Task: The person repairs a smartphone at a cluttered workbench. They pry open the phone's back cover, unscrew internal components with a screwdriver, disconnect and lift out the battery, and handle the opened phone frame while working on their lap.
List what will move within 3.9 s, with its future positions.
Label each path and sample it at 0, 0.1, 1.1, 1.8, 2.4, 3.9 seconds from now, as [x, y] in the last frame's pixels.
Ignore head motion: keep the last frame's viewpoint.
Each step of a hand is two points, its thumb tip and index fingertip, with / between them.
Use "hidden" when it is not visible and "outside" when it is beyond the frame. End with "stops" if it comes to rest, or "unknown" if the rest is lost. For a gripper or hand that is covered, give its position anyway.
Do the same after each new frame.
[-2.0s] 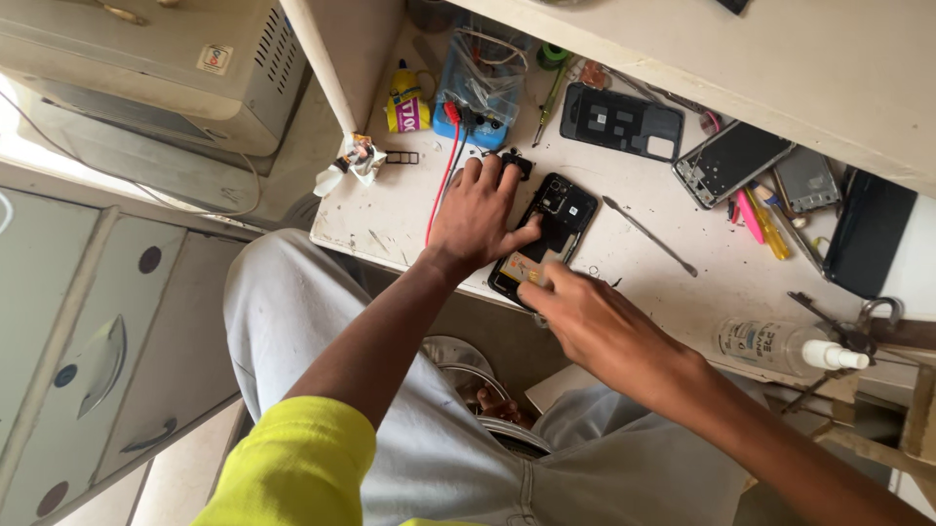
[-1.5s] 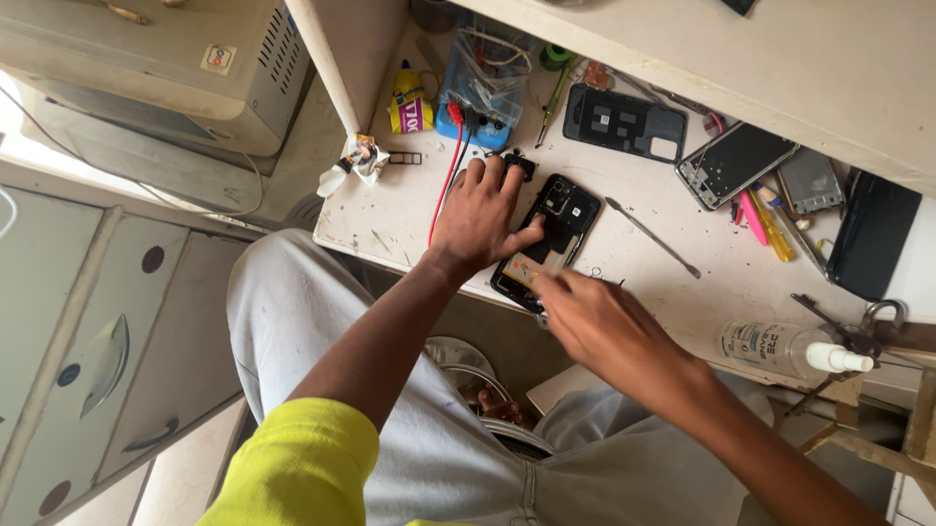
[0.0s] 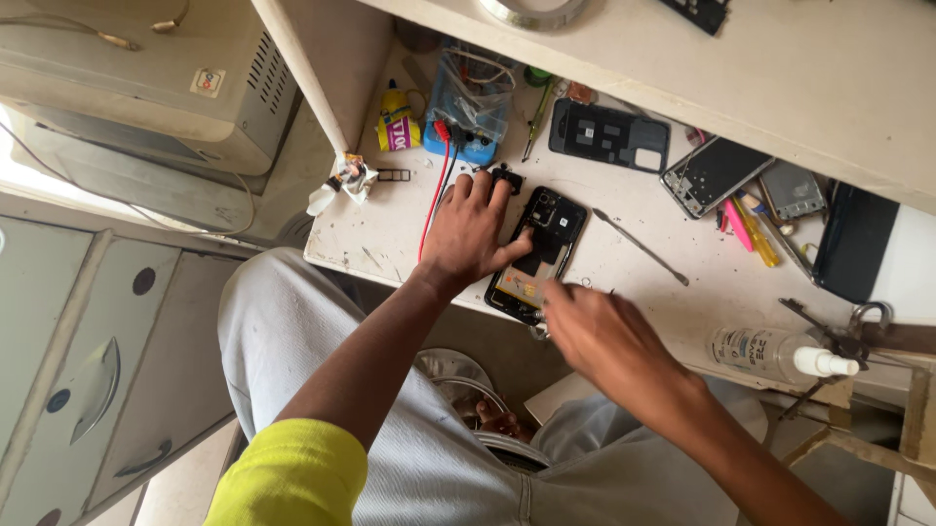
opened black smartphone: [537, 254] [537, 254] [537, 254] [537, 254] [542, 253] [535, 228]
silver screwdriver: hidden hidden hidden hidden [631, 271] [665, 278]
left hand: [533, 237]/[504, 192] [531, 238]/[501, 192] [494, 212]/[489, 200] [497, 213]/[489, 197] [532, 234]/[498, 219] [512, 259]/[494, 252]
right hand: [548, 322]/[547, 299] [553, 329]/[538, 292] [554, 318]/[566, 322] [568, 327]/[557, 314] [632, 296]/[640, 280] [529, 279]/[520, 256]

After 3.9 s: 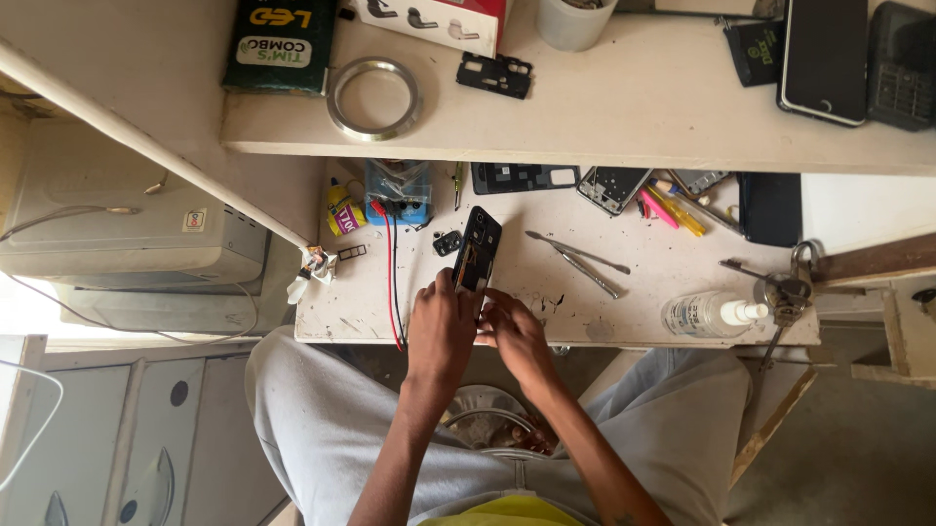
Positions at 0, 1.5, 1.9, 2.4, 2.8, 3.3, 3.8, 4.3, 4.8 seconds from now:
opened black smartphone: [475, 263] [495, 270] [506, 279] [511, 275] [508, 271] [508, 260] [508, 258] [505, 266] [508, 266]
left hand: [467, 294]/[452, 291] [493, 301]/[481, 284] [515, 330]/[498, 295] [444, 317]/[437, 302] [429, 293]/[428, 273] [433, 297]/[428, 274] [434, 296]/[428, 275] [433, 296]/[429, 276] [444, 286]/[435, 264]
right hand: [491, 306]/[479, 287] [519, 295]/[509, 280] [512, 290]/[510, 283] [518, 279]/[522, 283] [516, 274]/[520, 273] [520, 266]/[519, 261] [521, 263]/[519, 259] [517, 268]/[516, 266] [511, 285]/[517, 277]

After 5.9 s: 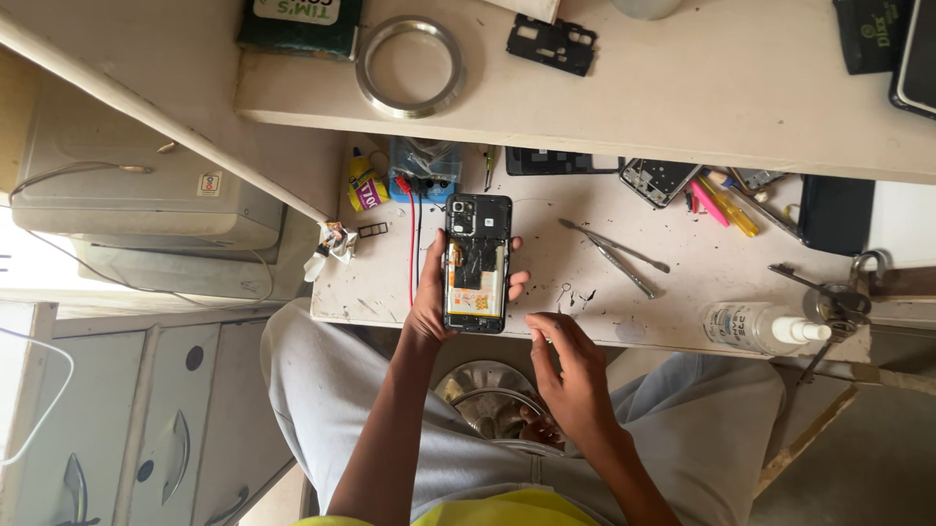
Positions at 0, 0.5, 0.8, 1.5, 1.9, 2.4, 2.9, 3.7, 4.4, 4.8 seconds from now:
opened black smartphone: [477, 263] [483, 262] [483, 262] [486, 262] [487, 262] [487, 261] [489, 259] [493, 257] stops
silver screwdriver: [623, 267] [623, 267] [623, 267] [623, 267] [618, 259] [626, 260] [589, 269] [542, 258] [539, 255] [529, 249]
left hand: [435, 227]/[503, 224] [439, 226]/[513, 230] [443, 223]/[513, 228] [445, 225]/[512, 228] [445, 226]/[511, 229] [446, 224]/[514, 229] [448, 223]/[516, 228] [461, 223]/[521, 233] stops
right hand: [534, 336]/[532, 318] [523, 336]/[519, 317] [551, 321]/[553, 305] [655, 263]/[659, 254] [642, 267]/[649, 254] [628, 271]/[640, 269] [593, 273]/[600, 262] [555, 265]/[562, 257] [551, 257]/[556, 259] [545, 267]/[546, 253]

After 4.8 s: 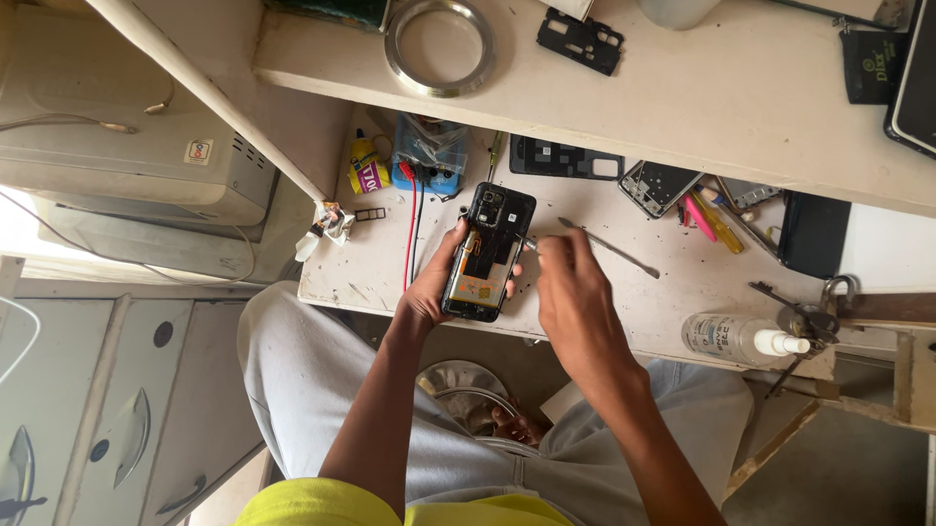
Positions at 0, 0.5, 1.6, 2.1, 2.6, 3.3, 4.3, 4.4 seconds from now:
silver screwdriver: [532, 245] [531, 247] [543, 246] [540, 245] [550, 246] [552, 242] [562, 244] [562, 245]
right hand: [544, 266]/[546, 252] [540, 254]/[552, 261] [543, 259]/[546, 240] [544, 259]/[553, 245] [549, 251]/[546, 229] [552, 246]/[558, 225] stops

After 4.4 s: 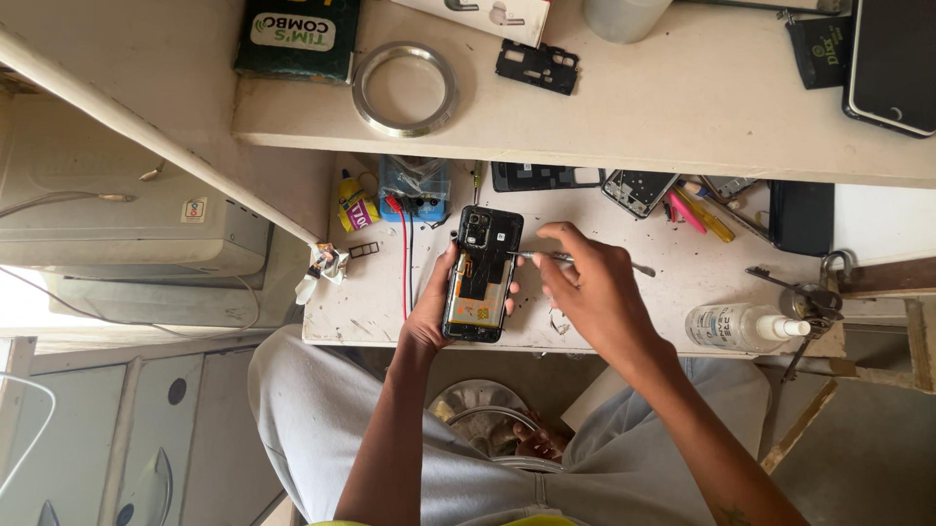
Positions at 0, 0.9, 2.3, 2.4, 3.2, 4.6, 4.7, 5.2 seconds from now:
opened black smartphone: [483, 273] [483, 274] [474, 272] [479, 270] [484, 238] [448, 263] [449, 263] [440, 302]
silver screwdriver: [547, 257] [540, 256] [583, 353] [580, 367] [571, 332] [581, 277] stops
phone battery with orange edging: [478, 304] [479, 304] [470, 302] [472, 298] [496, 283] [481, 282] [480, 281] [490, 305]
left hand: [450, 240]/[510, 251] [449, 238]/[510, 249] [446, 239]/[501, 250] [467, 239]/[504, 255] [500, 244]/[486, 229] [429, 236]/[457, 243] [429, 236]/[459, 244] [399, 285]/[437, 268]
right hand: [541, 261]/[538, 239] [539, 263]/[541, 243] [575, 361]/[578, 354] [571, 379]/[574, 372] [562, 339]/[557, 327] [484, 314]/[477, 244] [485, 312]/[477, 246] [487, 350]/[470, 297]

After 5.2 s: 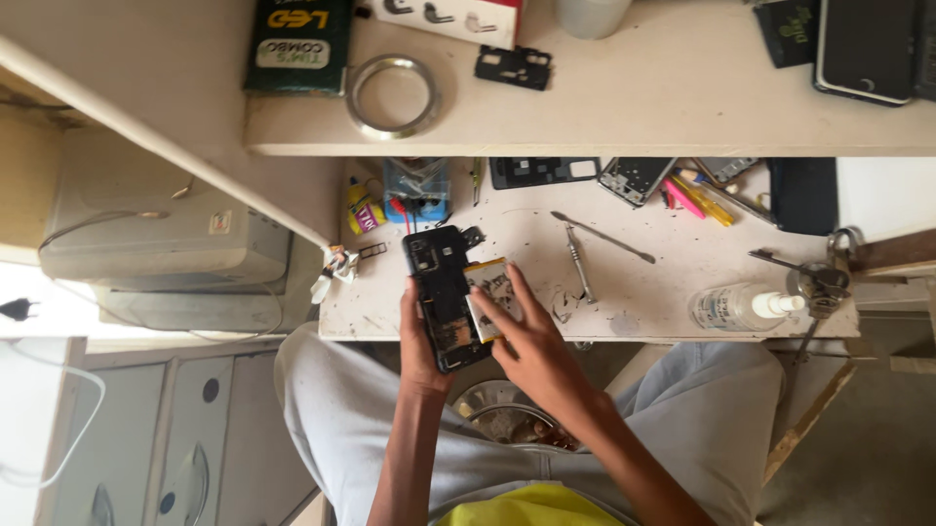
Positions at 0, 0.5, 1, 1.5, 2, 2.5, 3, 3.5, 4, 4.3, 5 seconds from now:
opened black smartphone: [448, 298] [477, 316] [488, 326] [489, 341] [495, 345] [512, 362] [521, 381] [517, 357] [508, 350] stops
phone battery with orange edging: [494, 298] [522, 317] [512, 349] [505, 368] [502, 368] [518, 392] [519, 398] [517, 389] [524, 372] [541, 361] [531, 363]
left hand: [407, 283]/[443, 266] [434, 299]/[476, 287] [485, 329]/[494, 291] [456, 318]/[503, 307] [490, 335]/[508, 321] [533, 391]/[532, 338] [520, 396]/[547, 350] [495, 339]/[530, 333] [486, 329]/[520, 329] [483, 327]/[516, 323] [505, 346]/[517, 316]
right hand: [494, 342]/[474, 291] [532, 340]/[546, 296] [510, 383]/[516, 338] [498, 406]/[504, 359] [492, 387]/[509, 335] [528, 348]/[537, 354] [562, 323]/[568, 330] [496, 428]/[528, 355] [521, 414]/[530, 352] [544, 389]/[549, 347] [531, 395]/[539, 360]

